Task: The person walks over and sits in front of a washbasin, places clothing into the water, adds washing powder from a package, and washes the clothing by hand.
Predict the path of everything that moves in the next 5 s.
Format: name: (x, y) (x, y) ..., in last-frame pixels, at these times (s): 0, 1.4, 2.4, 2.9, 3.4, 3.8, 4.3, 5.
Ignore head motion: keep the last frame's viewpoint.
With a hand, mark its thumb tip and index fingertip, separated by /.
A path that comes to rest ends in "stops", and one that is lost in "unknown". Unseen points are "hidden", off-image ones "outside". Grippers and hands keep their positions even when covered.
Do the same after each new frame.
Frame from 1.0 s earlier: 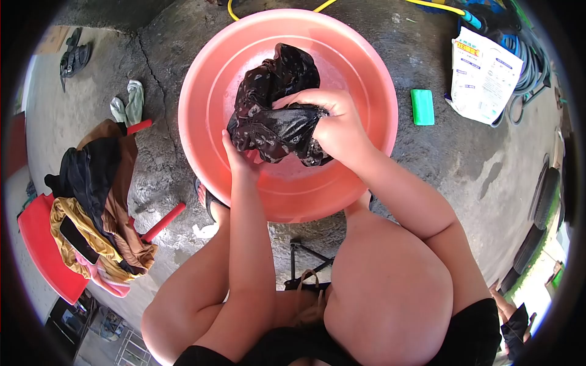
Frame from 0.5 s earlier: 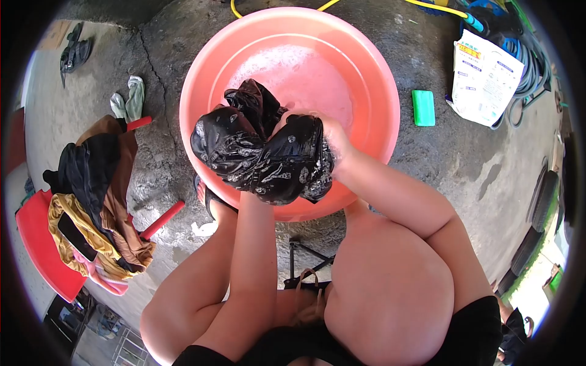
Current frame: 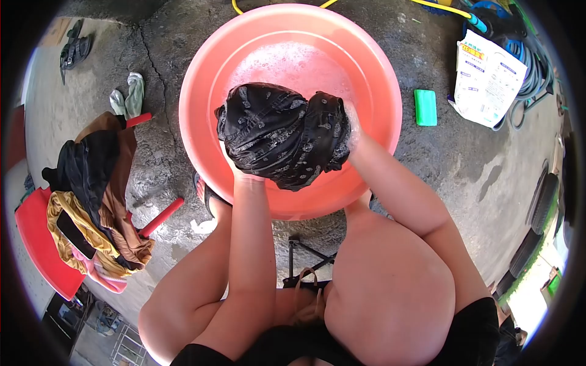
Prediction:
black patterned garment: (282, 134) (336, 133) (312, 136) (285, 130) (278, 224) outside (311, 302) (298, 265)
left hand: (261, 121)/(254, 99) (313, 153)/(325, 128) (288, 122)/(289, 98) (247, 128)/(257, 140) (239, 159)/(256, 139) unknown
right hand: (319, 103)/(306, 106) (313, 116)/(296, 111) (309, 127)/(303, 130) (323, 116)/(324, 119) (315, 280)/(335, 204) outside (389, 252)/(375, 202) (362, 253)/(339, 218)

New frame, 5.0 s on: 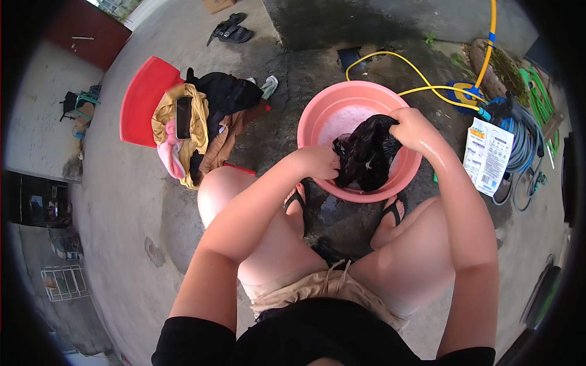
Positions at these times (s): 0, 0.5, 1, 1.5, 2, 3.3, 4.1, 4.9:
black patterned garment: (366, 153) (373, 161) (369, 163) (369, 165) (371, 162) (369, 149) (358, 146) (346, 118)
left hand: (335, 173)/(335, 166) (356, 269)/(369, 261) unknown
right hand: (395, 130)/(388, 124) (400, 136)/(395, 128) (401, 137)/(395, 128) (401, 139)/(395, 131) (397, 136)/(394, 128) (383, 105)/(370, 104) (375, 110)/(370, 115) (355, 165)/(372, 155)

